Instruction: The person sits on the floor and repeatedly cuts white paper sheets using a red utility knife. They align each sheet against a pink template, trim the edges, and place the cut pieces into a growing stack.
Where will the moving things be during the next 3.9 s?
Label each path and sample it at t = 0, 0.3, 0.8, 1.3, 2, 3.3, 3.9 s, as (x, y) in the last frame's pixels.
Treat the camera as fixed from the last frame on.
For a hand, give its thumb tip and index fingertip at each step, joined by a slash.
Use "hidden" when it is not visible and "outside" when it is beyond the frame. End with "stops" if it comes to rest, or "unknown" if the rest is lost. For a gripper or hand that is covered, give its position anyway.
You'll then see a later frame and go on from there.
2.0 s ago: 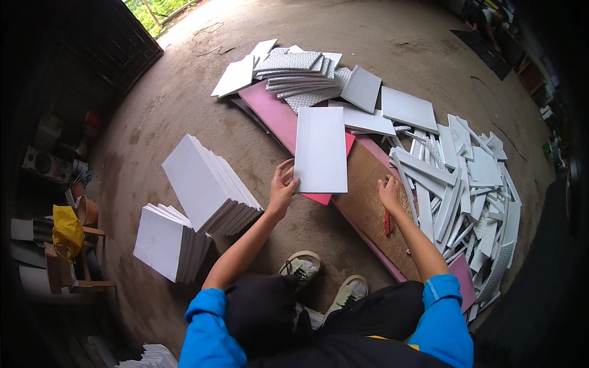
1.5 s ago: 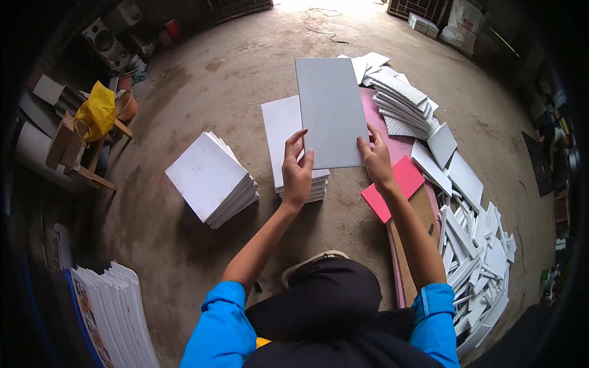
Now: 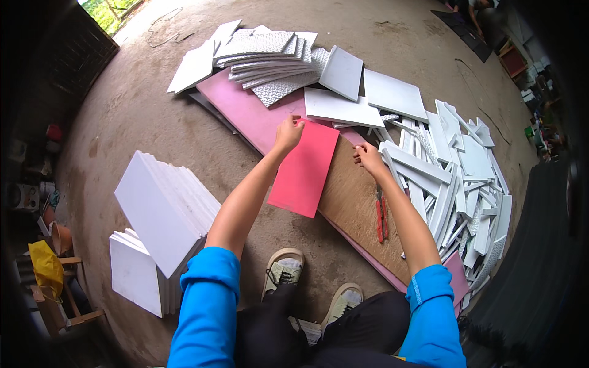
white foam sheet: (342, 108) (344, 112) (344, 148) (359, 176) (334, 175) stops
pink rectangular template: (305, 167) (305, 167) (305, 167) (299, 168) (294, 163) (334, 172) (334, 173)
left hand: (305, 122)/(298, 117) (319, 111)/(299, 103) (297, 144)/(295, 129) (283, 153)/(274, 148) (273, 174)/(267, 161) (320, 200)/(314, 174) (318, 204)/(313, 174)
right hand: (356, 146)/(353, 148) (359, 145)/(354, 144) (393, 142)/(399, 135) (405, 193)/(407, 190) (362, 208)/(374, 202) (353, 186)/(361, 172) (352, 188)/(359, 175)

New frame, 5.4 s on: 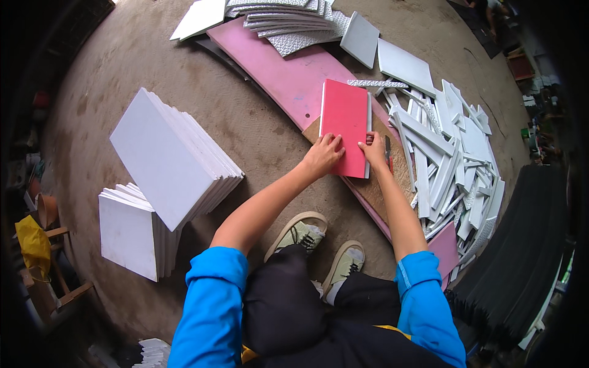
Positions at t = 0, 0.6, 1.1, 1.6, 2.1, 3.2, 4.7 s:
white foam sheet: (347, 131) (369, 125) (397, 133) stops
red utility knife: (389, 156) (389, 156) (393, 158) (384, 102) (380, 102) (398, 154) (377, 197)
left hand: (337, 160)/(344, 144) (355, 162)/(353, 121) (349, 161)/(351, 112) (350, 162)/(352, 112) (350, 161)/(354, 113) (346, 158)/(349, 109) (351, 156)/(355, 107)
right hand: (360, 144)/(368, 134) (359, 148)/(367, 138) (380, 173)/(390, 169) (368, 109)/(371, 114) (367, 107)/(369, 113) (381, 166)/(382, 171) (365, 204)/(368, 208)

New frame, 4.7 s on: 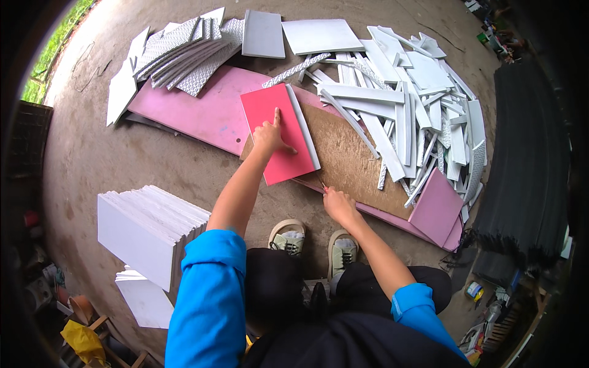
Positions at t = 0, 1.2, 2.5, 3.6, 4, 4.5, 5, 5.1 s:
white foam sheet: (303, 127) (303, 127) (307, 128) (345, 173) (344, 168) (339, 172) (330, 174) (348, 175)
pink rectangular template: (278, 133) (278, 133) (238, 131) stops
red utility knife: (325, 189) (318, 180) (352, 131) (382, 145) (378, 156) (371, 168) (359, 184) (361, 187)
left hand: (293, 155)/(276, 107) (292, 153)/(273, 108) (272, 136)/(250, 118) (347, 122)/(347, 108) (355, 116)/(347, 103) (345, 119)/(344, 108) (346, 122)/(347, 112) (346, 126)/(349, 116)
right hand: (326, 194)/(333, 195) (317, 184)/(323, 187) (338, 137)/(348, 132) (371, 151)/(376, 150) (367, 150)/(373, 150) (363, 140)/(363, 140) (358, 156)/(355, 158) (350, 163)/(347, 165)

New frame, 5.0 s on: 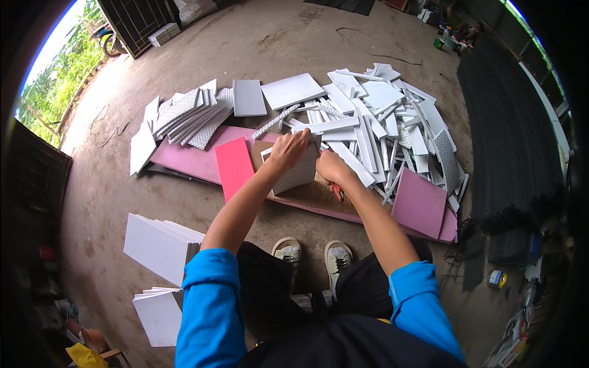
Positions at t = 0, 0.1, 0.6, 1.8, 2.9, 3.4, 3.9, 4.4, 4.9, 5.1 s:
white foam sheet: (296, 169) (308, 168) (308, 162) (306, 147) (255, 136) (240, 166) (156, 198) (156, 244) stops
red utility knife: (333, 186) (339, 191) (329, 211) (379, 135) (341, 165) (309, 173) stops
left hand: (312, 142)/(311, 135) (312, 145)/(313, 137) (317, 146)/(314, 141) (270, 110)/(268, 111) (235, 161)/(225, 154) (235, 197)/(223, 190) (170, 237)/(155, 230) (183, 261)/(165, 269) (187, 250)/(172, 244) (219, 212)/(214, 202)
right hand: (328, 166)/(328, 170) (327, 175)/(326, 179) (319, 191)/(321, 191) (365, 146)/(373, 141) (331, 167)/(336, 162) (306, 177)/(311, 164) (182, 191)/(184, 175) (180, 236)/(176, 217) (183, 239)/(170, 226) (219, 197)/(209, 186)

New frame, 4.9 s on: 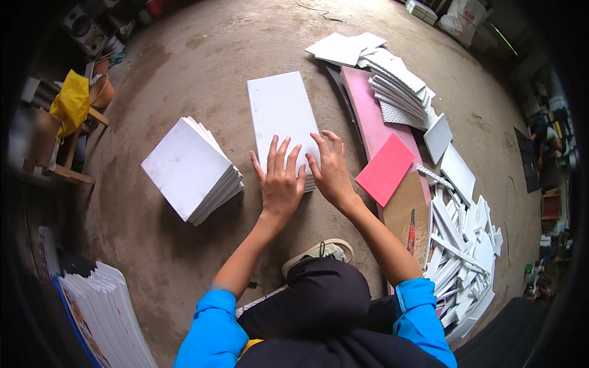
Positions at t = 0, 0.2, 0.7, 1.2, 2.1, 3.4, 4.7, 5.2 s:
white foam sheet with raised edge: (438, 138) (438, 138) (438, 138) (435, 133) (414, 177) (396, 191) stops
pink rectangular template: (385, 169) (385, 169) (385, 169) (385, 169) (385, 169) (382, 158) (394, 191) (393, 190)
left hand: (301, 167)/(298, 147) (365, 184)/(376, 175) (402, 170)/(405, 170) (418, 140)/(419, 136) (381, 143)/(382, 138) (362, 158)/(359, 148) (376, 193)/(381, 181) (375, 193)/(379, 182)
right hand: (310, 156)/(316, 133) (366, 169)/(371, 153) (407, 189)/(421, 185) (395, 188)/(413, 183) (451, 197)/(447, 195) (408, 212)/(409, 210) (399, 210)/(405, 207) (398, 209)/(405, 205)

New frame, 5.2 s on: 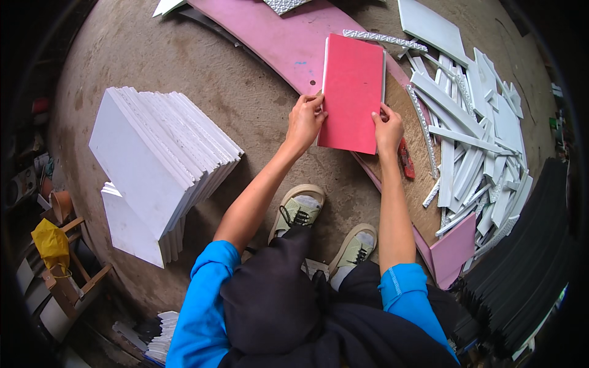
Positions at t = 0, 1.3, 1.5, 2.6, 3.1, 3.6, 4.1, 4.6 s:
white foam sheet with raised edge: (352, 95) (357, 96) (353, 96) (353, 94) (355, 95) (379, 101) stops
red utility knife: (406, 158) hidden hidden hidden hidden (397, 130) (411, 138) (399, 86)
left hand: (325, 113)/(324, 94) (354, 142)/(340, 105) (352, 153)/(345, 108) (340, 135)/(325, 80) (339, 134)/(330, 83) (354, 151)/(366, 101) (353, 131)/(362, 77) (358, 126)/(366, 67)
right hand: (373, 114)/(380, 104) (372, 112)/(380, 105) (369, 112)/(377, 105) (372, 115)/(381, 97) (372, 115)/(380, 98) (394, 140)/(406, 127) (399, 132)/(407, 132) (383, 75)/(394, 78)

